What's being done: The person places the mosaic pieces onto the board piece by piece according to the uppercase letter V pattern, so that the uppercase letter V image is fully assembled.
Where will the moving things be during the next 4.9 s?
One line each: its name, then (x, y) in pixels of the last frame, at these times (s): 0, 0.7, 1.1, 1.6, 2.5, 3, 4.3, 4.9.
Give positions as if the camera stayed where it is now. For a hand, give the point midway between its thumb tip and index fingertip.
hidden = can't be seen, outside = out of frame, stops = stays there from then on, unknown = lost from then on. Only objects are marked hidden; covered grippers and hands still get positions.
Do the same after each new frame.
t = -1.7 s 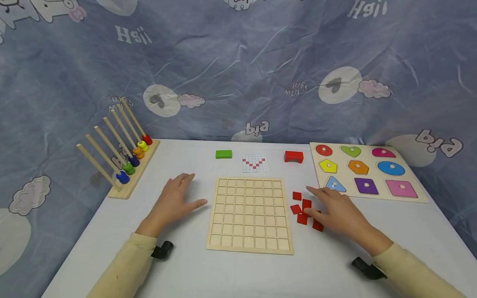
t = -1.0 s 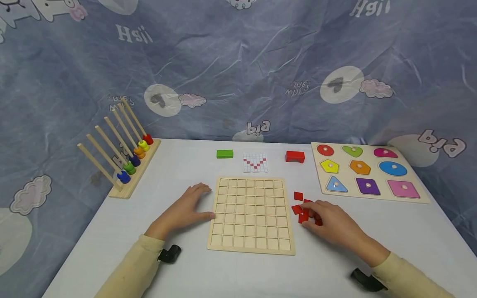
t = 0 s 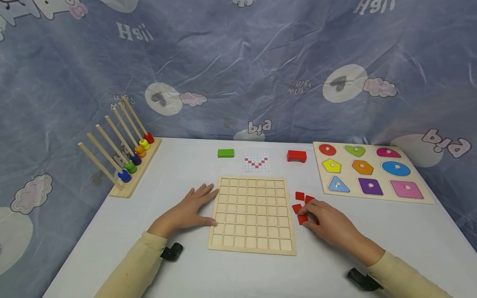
red square mosaic tile: (303, 219) (303, 220) (300, 218) (290, 214) (263, 221) (254, 227) (251, 230) (251, 231)
right hand: (307, 222) (307, 221) (304, 217) (294, 213) (267, 220) (259, 227) (255, 232) (255, 232)

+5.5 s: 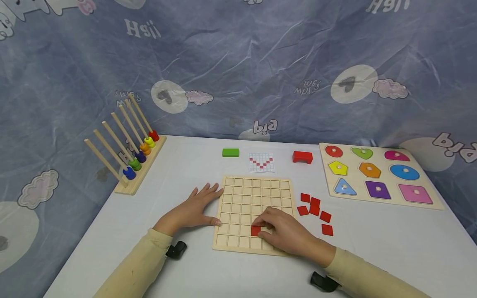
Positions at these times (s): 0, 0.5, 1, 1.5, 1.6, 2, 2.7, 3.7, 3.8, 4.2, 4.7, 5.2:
red square mosaic tile: (303, 210) (303, 210) (303, 210) (303, 210) (303, 210) (302, 211) (305, 211) (300, 210) (298, 210) (288, 211) (271, 212) (257, 217)
right hand: (261, 231) (271, 229) (290, 222) (304, 213) (305, 212) (306, 211) (307, 213) (305, 210) (303, 210) (294, 210) (277, 213) (262, 217)

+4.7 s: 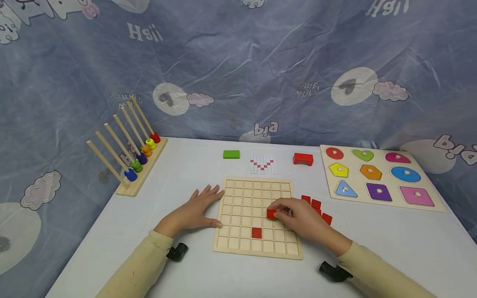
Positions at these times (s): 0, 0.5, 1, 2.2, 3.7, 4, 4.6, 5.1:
red square mosaic tile: (272, 214) (258, 218) (250, 221) (246, 221) stops
right hand: (277, 214) (263, 219) (255, 221) (250, 221) (264, 221) (277, 222) (308, 222) (326, 227)

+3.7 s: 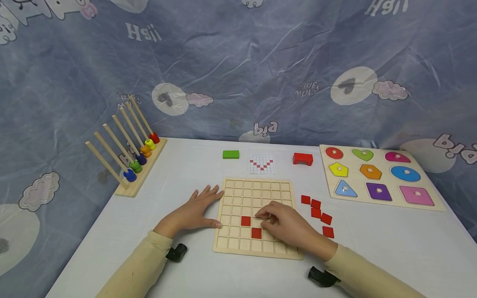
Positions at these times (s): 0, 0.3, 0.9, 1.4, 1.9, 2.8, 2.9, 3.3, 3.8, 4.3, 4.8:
red square mosaic tile: (328, 233) (328, 233) (328, 233) (328, 233) (328, 232) (328, 232) (326, 231) (320, 225) (309, 216) (294, 215) (280, 213)
right hand: (264, 222) (277, 223) (308, 222) (326, 227) (330, 234) (329, 233) (329, 232) (324, 224) (314, 217) (300, 215) (286, 212)

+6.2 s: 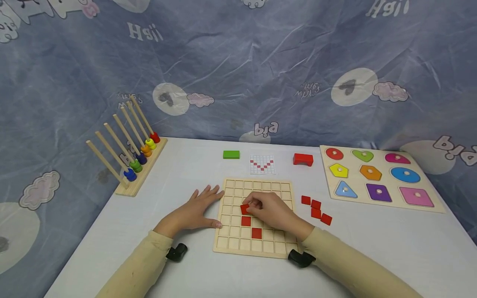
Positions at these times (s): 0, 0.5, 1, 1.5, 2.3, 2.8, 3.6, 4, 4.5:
right hand: (251, 208) (246, 209) (242, 210) (241, 210) (241, 211) (240, 210) (247, 212) (253, 214) (270, 217)

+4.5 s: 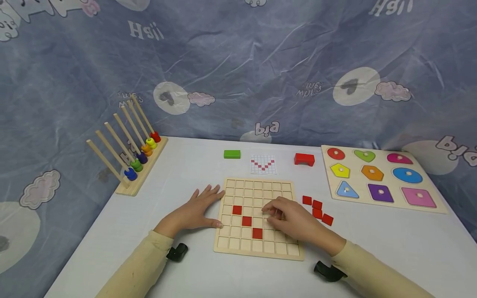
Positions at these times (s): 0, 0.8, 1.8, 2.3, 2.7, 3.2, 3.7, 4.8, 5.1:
red square mosaic tile: (327, 219) hidden (327, 218) (328, 218) (328, 219) (324, 217) (316, 213) (289, 208) (281, 206)
right hand: (271, 217) (304, 215) (330, 220) (330, 222) (331, 221) (329, 217) (322, 214) (296, 208) (288, 206)

